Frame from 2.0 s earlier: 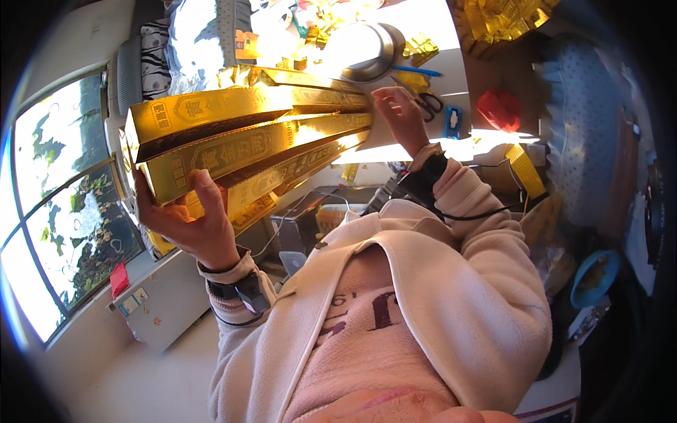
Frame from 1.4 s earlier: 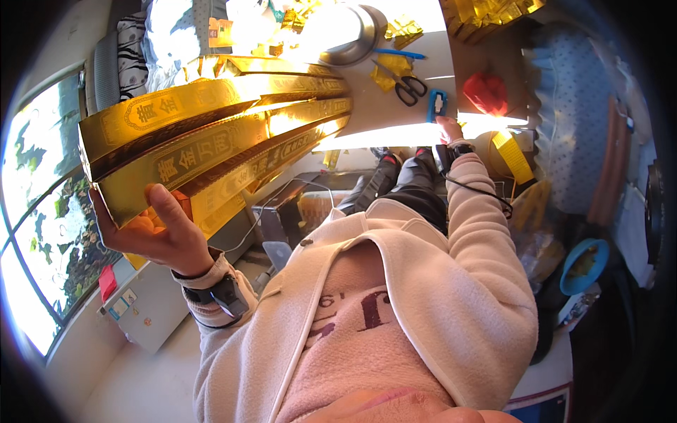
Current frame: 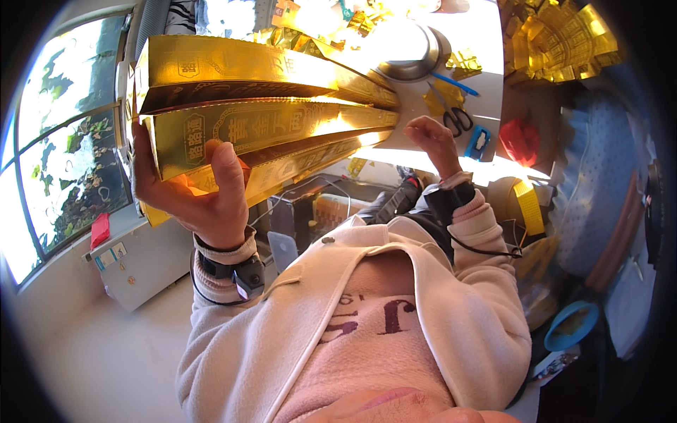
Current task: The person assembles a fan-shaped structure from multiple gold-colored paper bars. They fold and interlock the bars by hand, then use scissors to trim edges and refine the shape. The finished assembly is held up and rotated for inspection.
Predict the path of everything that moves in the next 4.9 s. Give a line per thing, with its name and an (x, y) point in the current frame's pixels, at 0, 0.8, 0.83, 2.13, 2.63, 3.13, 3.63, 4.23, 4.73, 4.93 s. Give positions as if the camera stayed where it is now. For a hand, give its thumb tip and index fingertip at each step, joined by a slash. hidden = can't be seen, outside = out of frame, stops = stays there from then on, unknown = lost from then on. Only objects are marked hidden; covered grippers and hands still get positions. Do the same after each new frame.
fan-shaped gold paper bar assembly: (259, 118) (253, 114) (254, 114) (286, 115) (288, 115) (266, 114) (254, 114) (254, 116) (254, 113) (262, 109)
left hand: (220, 143)/(138, 135) (229, 146)/(139, 137) (228, 146)/(139, 137) (207, 145)/(139, 142) (208, 144)/(137, 139) (218, 145)/(135, 137) (230, 142)/(141, 133) (231, 144)/(143, 137) (228, 155)/(125, 146) (205, 210)/(127, 195)
right hand: (408, 136)/(408, 134) (332, 125)/(353, 121) (333, 124)/(354, 120) (470, 167)/(468, 170) (467, 164)/(469, 165) (437, 149)/(436, 149) (346, 115)/(346, 112) (339, 114)/(360, 111) (369, 123)/(368, 102) (364, 125)/(361, 101)

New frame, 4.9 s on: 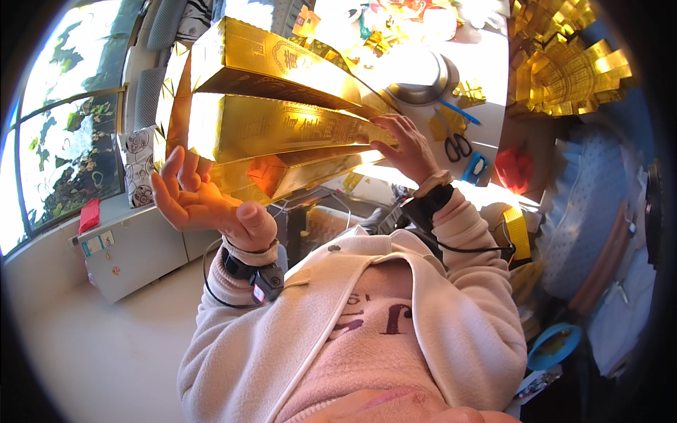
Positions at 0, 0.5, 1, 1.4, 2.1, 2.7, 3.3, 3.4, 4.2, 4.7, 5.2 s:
fan-shaped gold paper bar assembly: (280, 114) (276, 125) (278, 136) (273, 148) (274, 142) (272, 141) (274, 138) (275, 138) (281, 135) (307, 138) (311, 144)
left hand: (239, 204)/(147, 177) (246, 197)/(242, 176) (260, 204)/(269, 185) (190, 219)/(203, 188) (213, 203)/(181, 158) (211, 200)/(188, 164) (211, 196)/(189, 163) (209, 196)/(189, 163) (215, 191)/(195, 161) (182, 243)/(180, 162) (178, 271)/(168, 163)
right hand: (376, 143)/(376, 120) (374, 151)/(377, 135) (367, 172)/(367, 161) (358, 172)/(368, 139) (346, 163)/(352, 130) (342, 165)/(348, 133) (343, 164)/(348, 132) (341, 163)/(348, 134) (354, 158)/(360, 134) (472, 181)/(477, 179) (467, 173)/(467, 175)

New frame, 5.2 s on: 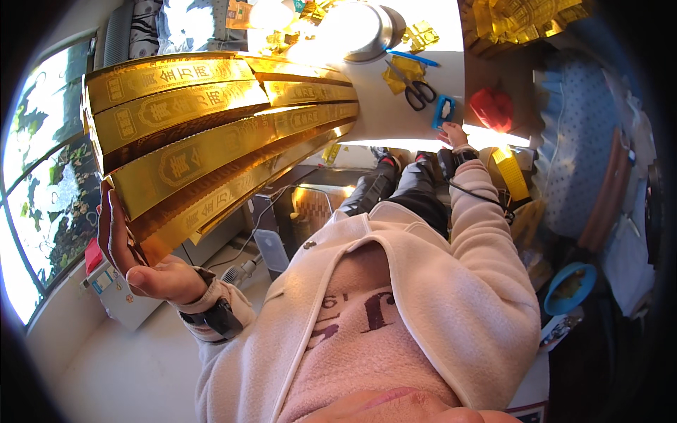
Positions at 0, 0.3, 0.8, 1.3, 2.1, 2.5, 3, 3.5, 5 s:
fan-shaped gold paper bar assembly: (217, 137) (219, 137) (221, 133) (210, 133) (197, 134) (200, 133) (207, 128) (214, 126) (199, 127)
left hand: (125, 282)/(108, 196) (122, 282)/(105, 194) (122, 284)/(102, 194) (128, 283)/(105, 194) (138, 214)/(115, 188) (144, 210)/(118, 187) (142, 213)/(114, 190) (130, 224)/(111, 194) (133, 220)/(112, 192)
right hand: (441, 120)/(442, 122) (441, 124)/(440, 125) (435, 134)/(436, 137) (436, 128)/(440, 132) (288, 130)/(289, 127) (281, 134)/(292, 128) (327, 109)/(338, 105) (442, 124)/(446, 123) (387, 114)/(386, 114)

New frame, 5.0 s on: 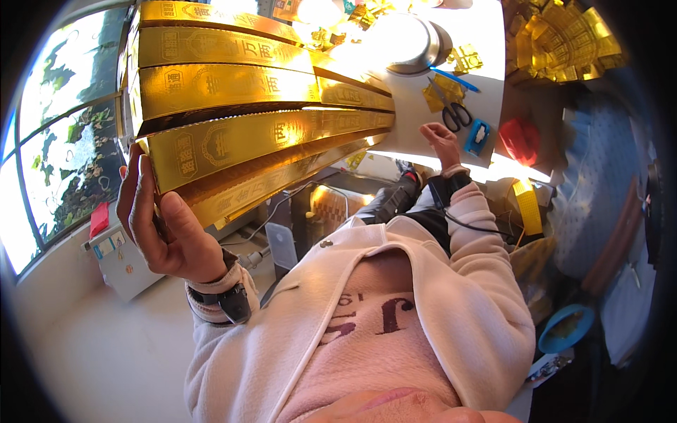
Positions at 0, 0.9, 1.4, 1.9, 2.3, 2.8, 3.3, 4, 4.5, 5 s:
fan-shaped gold paper bar assembly: (252, 111) (240, 111) (249, 109) (263, 102) (278, 98) (262, 98) (223, 113) (241, 88) (245, 85) (244, 82)
left hand: (162, 197)/(141, 162) (168, 196)/(149, 160) (177, 196)/(152, 159) (169, 278)/(125, 240) (272, 185)/(304, 167) (235, 165)/(261, 145) (133, 210)/(91, 194) (183, 151)/(135, 122) (184, 149)/(136, 119) (183, 151)/(135, 125)
right hand: (423, 130)/(421, 130) (317, 119)/(340, 113) (358, 115)/(368, 114) (355, 99)/(343, 77) (367, 100)/(350, 81) (359, 129)/(350, 110) (329, 113)/(329, 102) (317, 92)/(319, 90) (307, 120)/(317, 100) (302, 122)/(315, 101)

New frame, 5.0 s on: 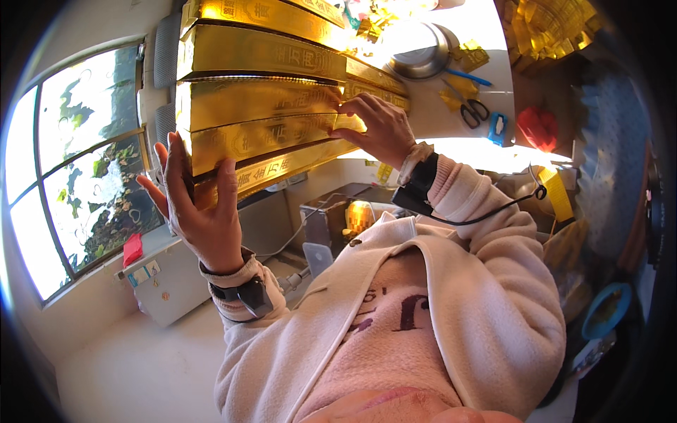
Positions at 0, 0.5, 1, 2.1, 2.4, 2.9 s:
fan-shaped gold paper bar assembly: (277, 97) (291, 94) (291, 93) (275, 105) stops
right hand: (334, 132)/(343, 111) (497, 140)/(501, 137) (495, 144)/(495, 146) (436, 135)/(433, 131) (346, 123)/(346, 119) (332, 122)/(350, 121)

